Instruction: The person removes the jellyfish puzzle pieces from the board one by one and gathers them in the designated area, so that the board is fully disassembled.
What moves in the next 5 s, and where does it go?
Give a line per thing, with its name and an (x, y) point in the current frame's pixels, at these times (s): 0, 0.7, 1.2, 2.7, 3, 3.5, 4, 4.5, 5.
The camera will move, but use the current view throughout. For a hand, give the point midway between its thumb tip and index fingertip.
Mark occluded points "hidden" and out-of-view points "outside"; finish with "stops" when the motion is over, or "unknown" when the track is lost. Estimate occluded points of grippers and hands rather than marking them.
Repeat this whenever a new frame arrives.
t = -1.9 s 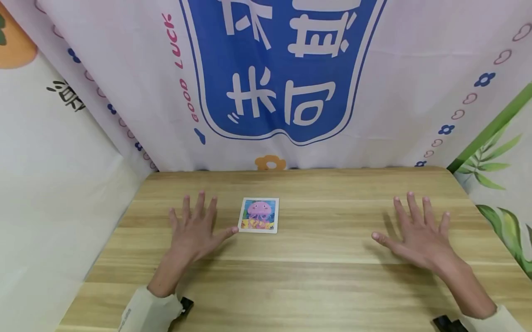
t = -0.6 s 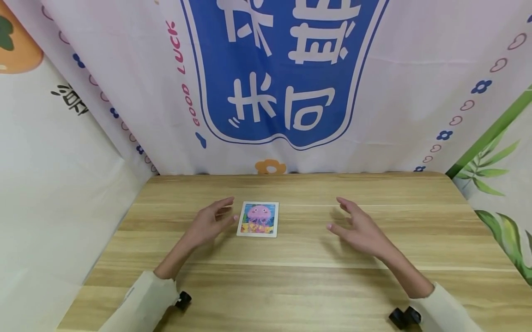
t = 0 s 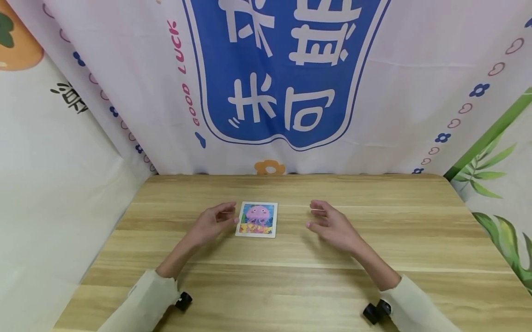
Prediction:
white square jellyfish puzzle board: (257, 219) (257, 219) (273, 221) (296, 222) stops
blue and pink corner puzzle piece: (249, 209) (249, 209) (263, 211) (286, 212) stops
pink jellyfish face puzzle piece: (258, 209) (258, 209) (273, 211) (296, 212) stops
blue and pink corner puzzle piece: (269, 210) (269, 210) (284, 211) (306, 212) (307, 213) hidden hidden hidden hidden
green and purple edge puzzle piece: (246, 219) (246, 219) (262, 221) (285, 222) stops
left hand: (229, 211) (234, 213) (250, 216) (273, 219) (270, 218) (273, 225) stops
right hand: (302, 212) (279, 216) (284, 219) (306, 220) (304, 213) (290, 210) (280, 210) stops

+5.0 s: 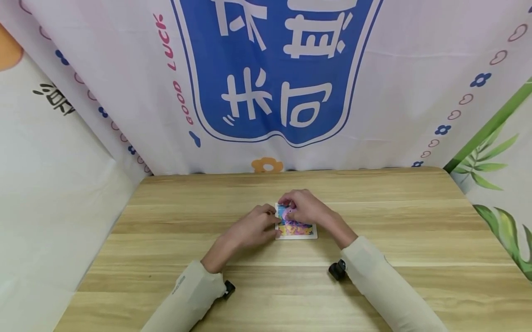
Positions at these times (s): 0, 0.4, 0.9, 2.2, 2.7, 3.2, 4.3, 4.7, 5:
blue and pink corner puzzle piece: (284, 210) (284, 212) (284, 211) (283, 210) (295, 209) (310, 207) (328, 202) stops
right hand: (275, 210) (277, 210) (277, 211) (277, 205) (287, 203) (303, 202) (321, 197) stops

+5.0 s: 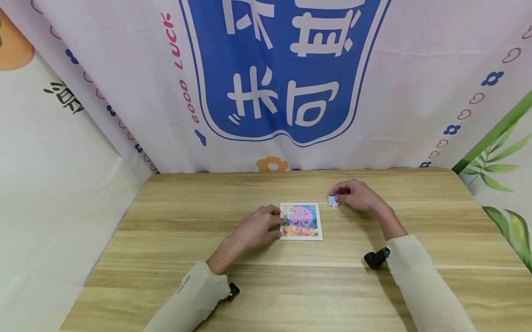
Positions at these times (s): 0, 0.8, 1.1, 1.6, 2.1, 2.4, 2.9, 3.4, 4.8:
right hand: (325, 197) (322, 196) (313, 197) (297, 207) (292, 210) (291, 212) (290, 212) (291, 212) (297, 203)

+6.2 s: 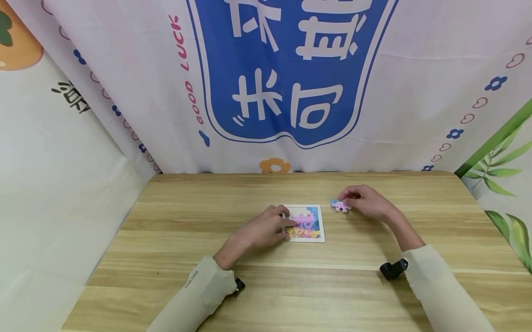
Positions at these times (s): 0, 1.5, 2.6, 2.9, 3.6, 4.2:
pink jellyfish face puzzle piece: (342, 207) (351, 205) hidden hidden (354, 204) (354, 204)
left hand: (286, 230) (286, 230) (286, 231) (289, 230) (297, 230) (297, 230)
right hand: (333, 200) (343, 201) (327, 204) (319, 206) (304, 212) (304, 215)

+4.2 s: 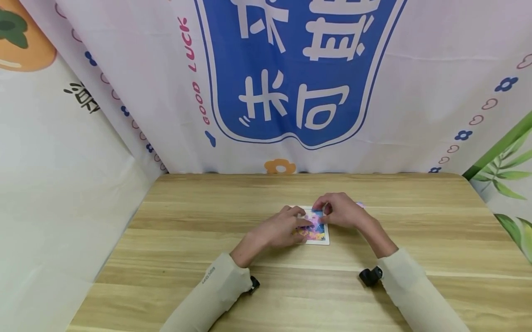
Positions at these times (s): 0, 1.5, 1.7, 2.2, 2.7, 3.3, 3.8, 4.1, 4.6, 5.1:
blue and pink corner puzzle piece: (318, 215) (318, 214) (317, 213) (326, 211) (338, 210) (358, 208) (372, 209) stops
right hand: (309, 216) (311, 210) (312, 208) (319, 206) (330, 204) (350, 202) (362, 203) stops

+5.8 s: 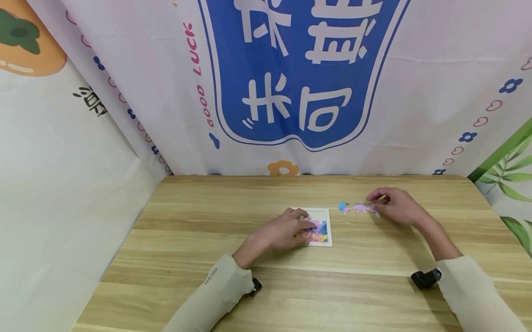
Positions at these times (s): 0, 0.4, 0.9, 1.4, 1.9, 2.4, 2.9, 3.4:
left hand: (305, 233) (300, 233) (288, 240) (285, 244) stops
right hand: (361, 204) (340, 209) (320, 212) (304, 218) (293, 224) (293, 224) (291, 224) (292, 220)

